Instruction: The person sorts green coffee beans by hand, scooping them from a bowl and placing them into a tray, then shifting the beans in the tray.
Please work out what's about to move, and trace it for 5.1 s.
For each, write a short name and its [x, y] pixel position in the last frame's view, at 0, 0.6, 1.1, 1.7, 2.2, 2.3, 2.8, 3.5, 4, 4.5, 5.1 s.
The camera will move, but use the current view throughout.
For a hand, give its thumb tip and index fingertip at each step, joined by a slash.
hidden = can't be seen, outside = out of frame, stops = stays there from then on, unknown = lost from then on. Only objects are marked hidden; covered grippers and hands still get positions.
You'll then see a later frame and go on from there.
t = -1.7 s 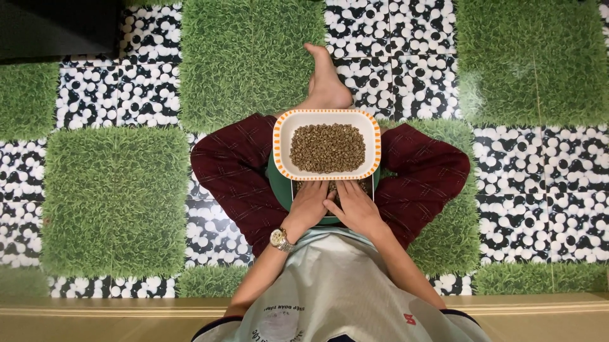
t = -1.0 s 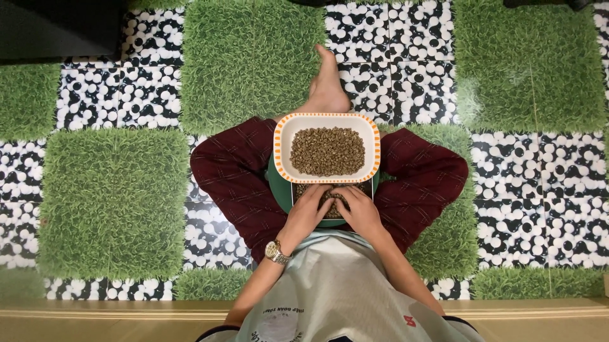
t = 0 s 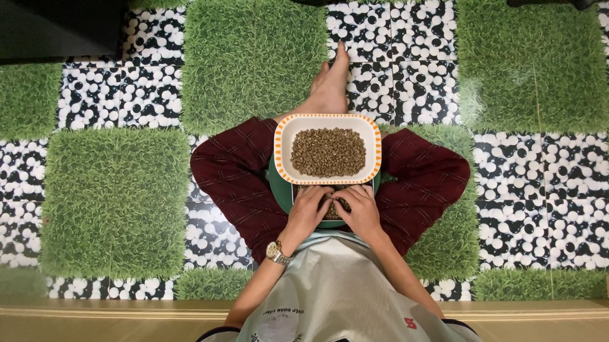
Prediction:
green coffee beans: [331, 199] [332, 201] [331, 200] [333, 199] [332, 193] [333, 186] [333, 215] [333, 214] stops
left hand: [330, 200]/[332, 192] [330, 197]/[332, 193] [330, 196]/[331, 193] [330, 197]/[333, 195] [329, 191]/[332, 190] [329, 186]/[333, 183] [315, 187]/[318, 183] [330, 215]/[326, 206] [333, 212]/[330, 210] [331, 210]/[331, 210] [330, 205]/[329, 205]
right hand: [336, 199]/[333, 197] [336, 198]/[333, 196] [336, 197]/[334, 195] [336, 198]/[336, 199] [337, 191]/[339, 192] [338, 186]/[339, 188] [351, 179]/[346, 176] [339, 216]/[338, 207] [336, 213]/[336, 208] stops

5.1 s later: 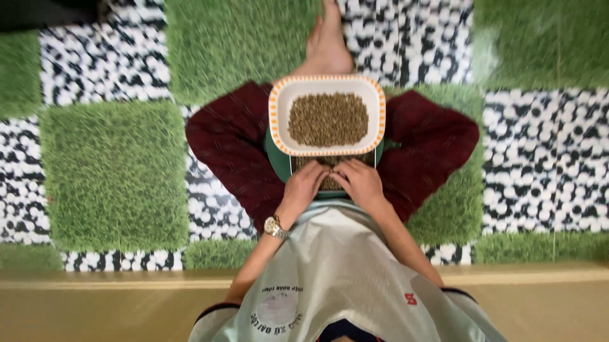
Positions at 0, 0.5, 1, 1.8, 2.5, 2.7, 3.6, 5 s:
green coffee beans: [329, 174] [330, 169] [331, 167] [331, 164] [331, 164] [332, 166] [332, 161] [331, 174]
left hand: [327, 169]/[326, 169] [330, 167]/[330, 166] [330, 167]/[330, 167] [331, 164]/[329, 166] [333, 163]/[330, 165] [333, 163]/[331, 163] [332, 157]/[329, 158] [321, 159]/[322, 153]
right hand: [333, 175]/[337, 172] [333, 170]/[337, 166] [333, 167]/[338, 165] [333, 162]/[341, 163] [334, 161]/[341, 162] [334, 161]/[342, 162] [335, 154]/[341, 153] [343, 157]/[343, 143]

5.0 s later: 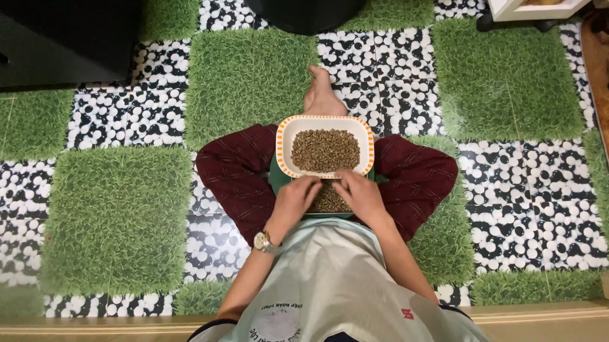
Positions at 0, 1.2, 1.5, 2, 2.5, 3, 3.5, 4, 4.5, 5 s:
left hand: [319, 186]/[319, 181] [322, 189]/[322, 189] [322, 191]/[323, 190] [323, 188]/[323, 189] [323, 187]/[321, 191] [322, 187]/[319, 192] [323, 187]/[318, 194] [324, 188]/[318, 195] [325, 188]/[322, 191] [325, 187]/[322, 189]
right hand: [337, 185]/[337, 173] [328, 189]/[329, 185] [328, 189]/[329, 187] [328, 187]/[329, 188] [328, 186]/[330, 190] [328, 187]/[331, 193] [328, 186]/[330, 191] [330, 186]/[328, 187] [331, 187]/[335, 185] [334, 183]/[336, 183]

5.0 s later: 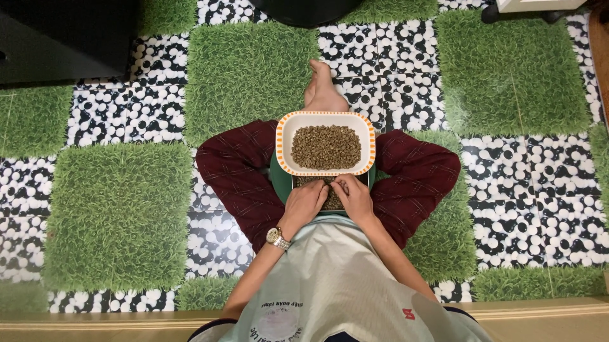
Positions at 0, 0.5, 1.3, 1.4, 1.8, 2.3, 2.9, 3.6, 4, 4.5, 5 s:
left hand: [326, 186]/[323, 188] [325, 184]/[319, 199] [327, 191]/[325, 193] [325, 194]/[322, 190] [325, 190]/[324, 186] [325, 186]/[324, 190] [326, 185]/[322, 191] [326, 185]/[322, 190] [325, 182]/[326, 184] [323, 172]/[319, 178] [327, 195]/[324, 187]
right hand: [334, 182]/[337, 182] [337, 180]/[336, 179] [336, 183]/[337, 179] [337, 190]/[336, 185] [332, 193]/[331, 184] [332, 191]/[332, 189] [331, 190]/[330, 188] [332, 189]/[331, 189] [336, 183]/[333, 184] [338, 165]/[336, 167] [337, 165]/[334, 160]

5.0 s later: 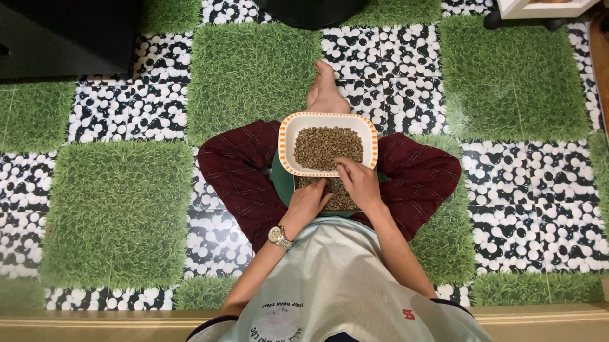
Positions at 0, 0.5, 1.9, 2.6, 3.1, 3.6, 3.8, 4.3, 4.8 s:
left hand: [329, 195]/[325, 187] [326, 191]/[325, 187] [327, 189]/[327, 188] [329, 190]/[328, 190] [329, 191]/[327, 191] [328, 190]/[328, 189] [326, 174]/[326, 173] [329, 186]/[331, 181] [325, 192]/[326, 187]
right hand: [340, 166]/[336, 161] [335, 194]/[338, 182] [334, 192]/[334, 191] [333, 190]/[334, 191] [335, 188]/[335, 189] [343, 169]/[343, 164] [337, 186]/[338, 182] [333, 196]/[335, 185] [333, 192]/[332, 190]

